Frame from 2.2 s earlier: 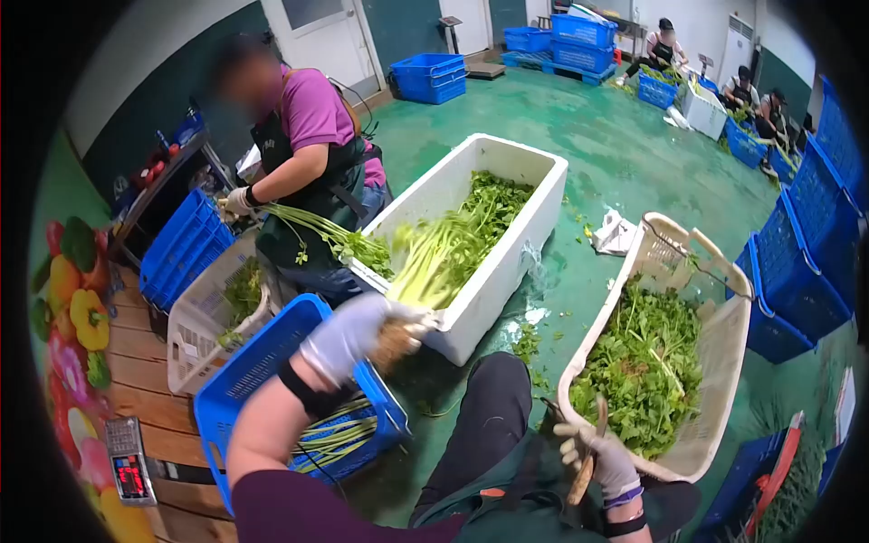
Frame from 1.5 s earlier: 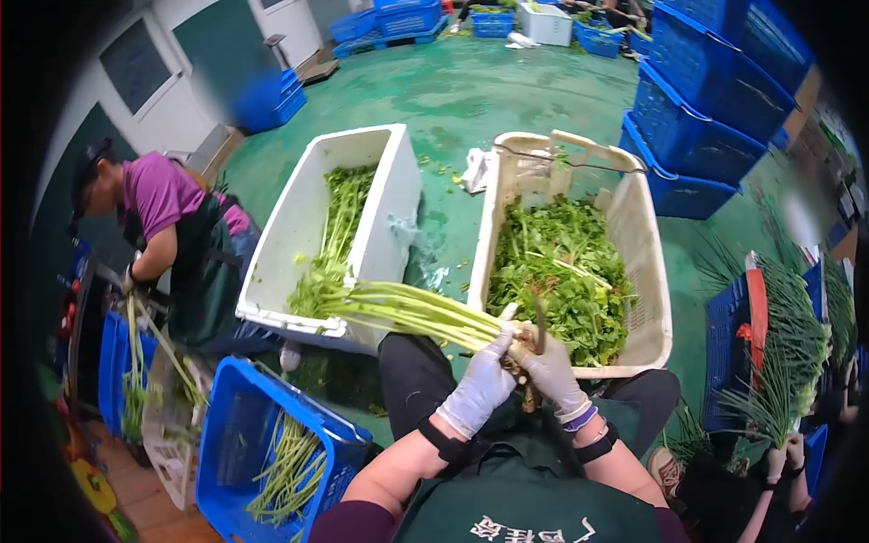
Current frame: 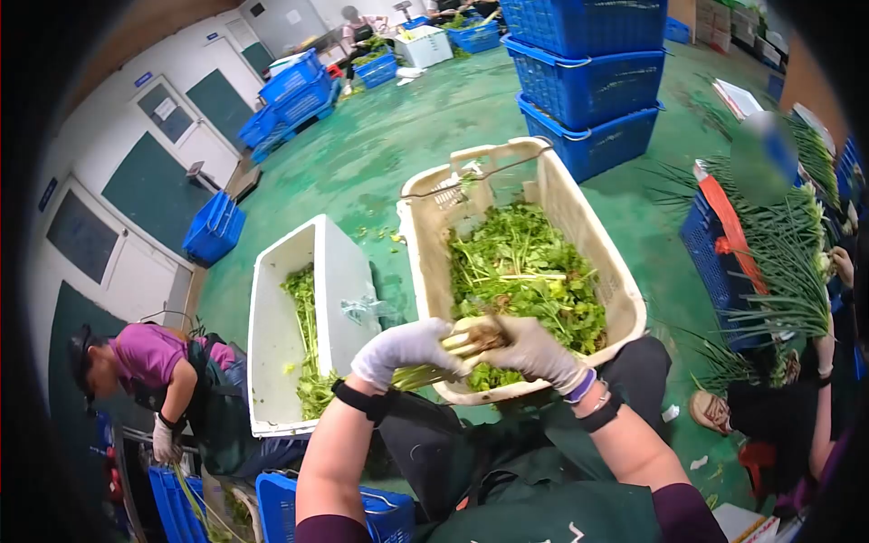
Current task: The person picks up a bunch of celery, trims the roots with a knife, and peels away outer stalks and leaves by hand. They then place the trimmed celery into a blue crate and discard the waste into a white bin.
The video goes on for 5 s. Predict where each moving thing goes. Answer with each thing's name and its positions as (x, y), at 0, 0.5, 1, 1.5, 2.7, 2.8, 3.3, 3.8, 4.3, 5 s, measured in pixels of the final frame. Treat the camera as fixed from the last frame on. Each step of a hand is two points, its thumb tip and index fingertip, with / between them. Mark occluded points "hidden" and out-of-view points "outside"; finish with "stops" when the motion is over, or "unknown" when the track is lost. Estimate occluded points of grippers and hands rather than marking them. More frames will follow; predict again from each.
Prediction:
celery bunch: (421, 372) (464, 346) (517, 304) (541, 300) (404, 366) (402, 367) (412, 360) (453, 349) stops
curved knife with wooden handle: hidden hidden hidden hidden hidden hidden hidden hidden (526, 285) (544, 291)
left hand: (466, 375)/(464, 359) (522, 315)/(517, 298) (522, 326)/(522, 319) (503, 325)/(507, 317) (530, 322)/(512, 308) (526, 324)/(509, 302) (520, 318)/(503, 293) (507, 305)/(502, 295) (504, 304)/(498, 295) (511, 325)/(510, 303)
right hand: (486, 360)/(464, 326) (524, 290)/(518, 272) (528, 311)/(540, 273) (537, 305)/(529, 295) (550, 327)/(556, 271) (548, 326)/(555, 270) (535, 308)/(562, 255) (538, 321)/(560, 262) (529, 309)/(547, 264) (543, 317)/(557, 263)

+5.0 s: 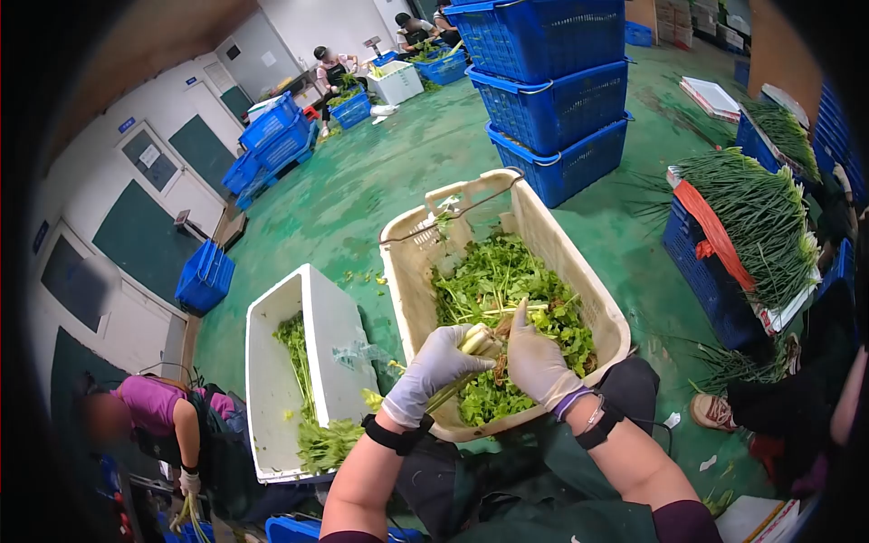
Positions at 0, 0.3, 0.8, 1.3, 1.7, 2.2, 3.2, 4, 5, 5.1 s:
celery bunch: (437, 396) (428, 392) (398, 418) (370, 418) (382, 358) (429, 345) (440, 356) (437, 368) (441, 397) (437, 398)
curved knife with wooden handle: (519, 330) (527, 331) (506, 348) (560, 429) (504, 421) (504, 417) (506, 396) (512, 399) (522, 370) (523, 377)
left hand: (488, 366)/(486, 345) (481, 356)/(478, 334) (507, 473)/(510, 428) (389, 399)/(396, 380) (415, 368)/(417, 346) (455, 362)/(462, 342) (466, 374)/(469, 366) (456, 414)/(465, 400) (447, 463)/(456, 450) (447, 465)/(458, 450)
right hand: (521, 354)/(530, 300) (512, 346)/(518, 311) (476, 362)/(470, 335) (522, 469)/(518, 422) (503, 443)/(483, 408) (479, 416)/(476, 380) (480, 400)/(479, 382) (495, 370)/(490, 351) (509, 329)/(503, 318) (512, 336)/(502, 329)

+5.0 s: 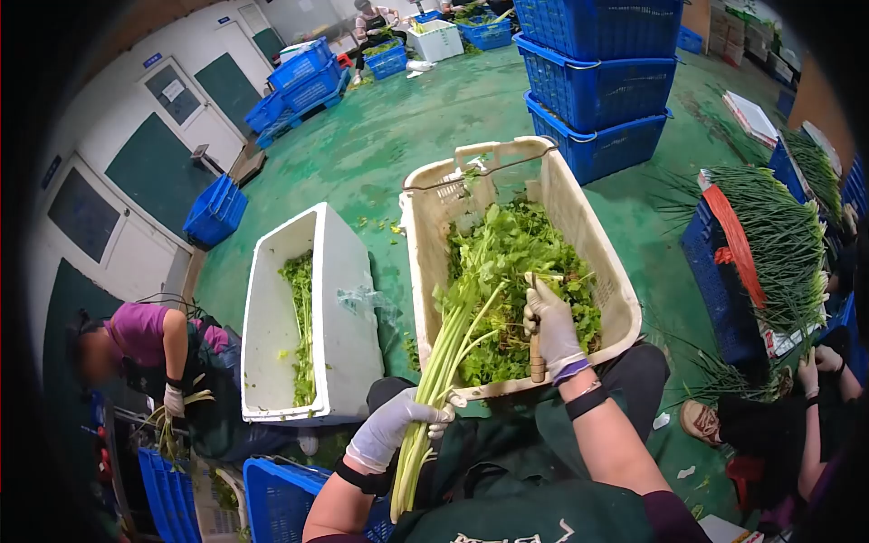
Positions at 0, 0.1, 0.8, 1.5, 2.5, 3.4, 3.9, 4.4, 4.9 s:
curved knife with wooden handle: (535, 333) (536, 339) (501, 357) (482, 367) (489, 356) (499, 313) (517, 324) (526, 360) (531, 319)
left hand: (447, 418)/(458, 406) (447, 420)/(459, 406) (444, 413)/(470, 405) (474, 405)/(478, 392) (466, 391)/(465, 388) (462, 420)/(466, 404) (455, 417)/(457, 399) (463, 426)/(466, 405) (454, 427)/(454, 405)
right hand: (530, 287)/(524, 276) (532, 295)/(522, 287) (465, 366)/(481, 324) (479, 377)/(485, 339) (490, 372)/(487, 334) (487, 322)/(495, 297) (507, 330)/(517, 304) (500, 334)/(503, 307) (517, 322)/(522, 287)

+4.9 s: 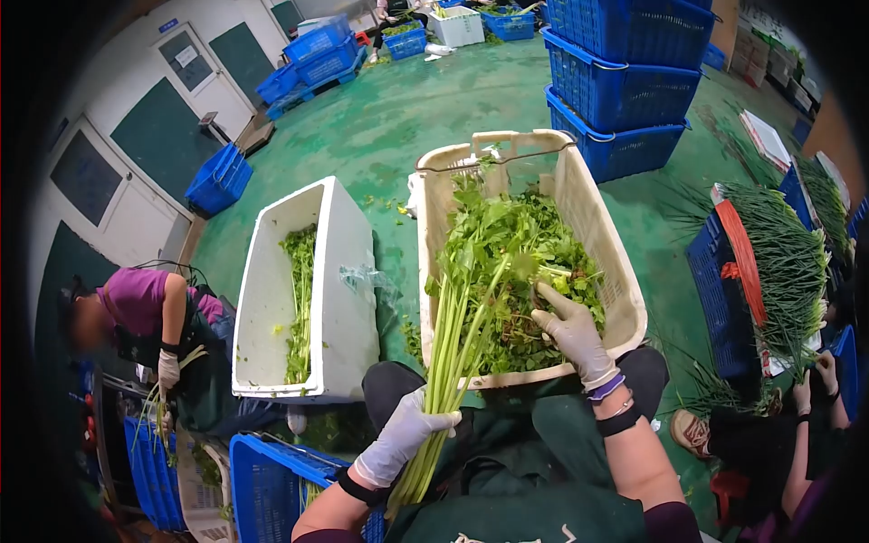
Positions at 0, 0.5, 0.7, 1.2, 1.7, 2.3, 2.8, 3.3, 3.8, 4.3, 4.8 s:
celery bunch: (455, 339) (472, 338) (468, 339) (469, 343) (464, 342) (452, 349) (448, 359) (465, 358) (446, 370) (457, 380) (457, 374)
curved knife with wooden handle: (546, 312) (524, 316) (529, 312) (504, 308) (556, 304) (545, 347) (529, 335) (517, 328) (555, 334) (530, 368) (546, 359)
left hand: (460, 418)/(461, 395) (466, 422)/(466, 396) (462, 421)/(461, 395) (461, 421)/(452, 404) (460, 422)/(455, 407) (447, 443)/(445, 432) (435, 458)/(438, 446) (428, 462)/(440, 455) (433, 464)/(438, 451) (453, 459)/(457, 439) (452, 455)/(456, 437)
right hand: (533, 314)/(539, 279) (515, 329)/(526, 313) (521, 322)/(532, 313) (500, 323)/(508, 288) (540, 290)/(546, 266) (526, 305)/(520, 292) (536, 292)/(508, 285) (512, 300)/(512, 274) (550, 287)/(539, 272) (502, 332)/(486, 331) (519, 313)/(506, 310)

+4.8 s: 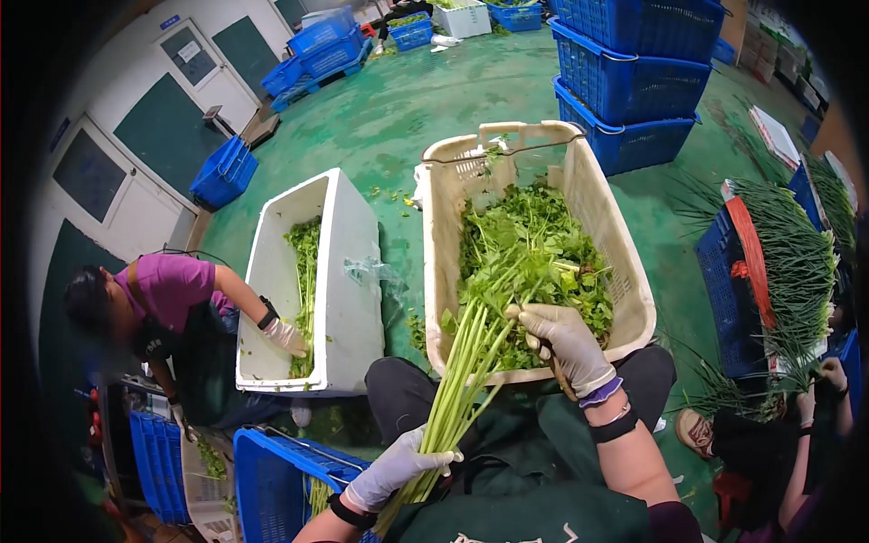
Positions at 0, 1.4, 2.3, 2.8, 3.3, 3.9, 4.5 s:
celery bunch: (462, 373) (461, 356) (455, 358) (446, 356) (448, 358) (443, 356) (458, 356)
curved knife with wooden handle: (553, 360) (561, 334) (536, 301) (533, 299) (536, 313) hidden hidden
left hand: (454, 456)/(459, 437) (447, 453)/(459, 441) (462, 448)/(453, 405) (441, 440)/(448, 414) (449, 439)/(454, 409) stops
right hand: (526, 311)/(512, 308) (573, 280)/(554, 266) (530, 314)/(533, 281) (535, 309)/(522, 281) (514, 323)/(506, 286) (511, 320)/(509, 303) (536, 326)/(529, 313)

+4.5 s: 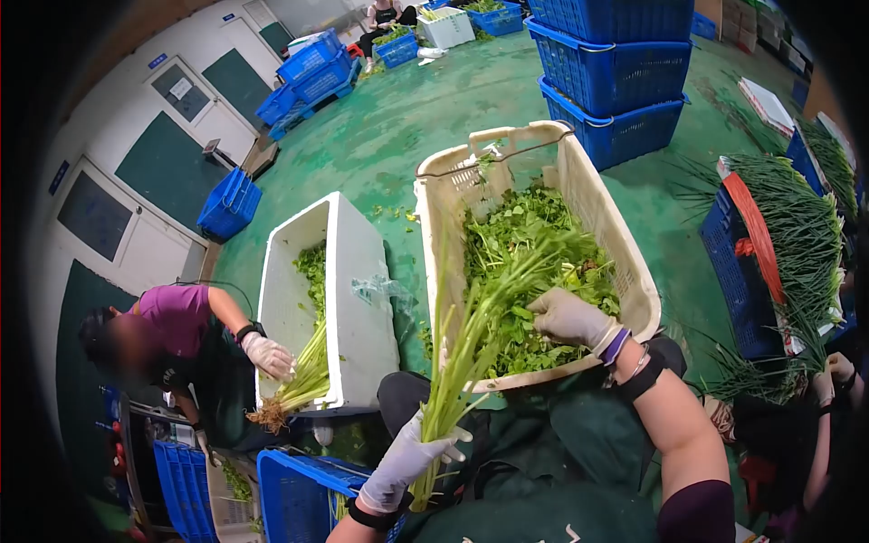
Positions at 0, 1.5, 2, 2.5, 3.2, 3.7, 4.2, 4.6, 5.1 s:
celery bunch: (459, 364) (411, 354) (426, 353) (447, 346) (428, 349) (432, 357) (442, 368) (434, 362) (443, 365)
curved knife with wooden handle: hidden (518, 317) (503, 352) (504, 332) (531, 346) (554, 312) (528, 333) (506, 318) (504, 345)
left hand: (456, 439)/(456, 410) (419, 419)/(430, 396) (429, 432)/(441, 410) (429, 444)/(447, 423) (418, 444)/(433, 422) (422, 453)/(436, 432) (437, 448)/(447, 433) (436, 444)/(451, 423) (445, 443)/(460, 420)
right hand: (533, 328)/(527, 316) (513, 311)/(514, 296) (506, 320)/(467, 312) (495, 319)/(485, 280) (525, 310)/(507, 296) (551, 258)/(538, 254) (505, 336)/(495, 299) (503, 334)/(498, 314) (493, 339)/(480, 322)

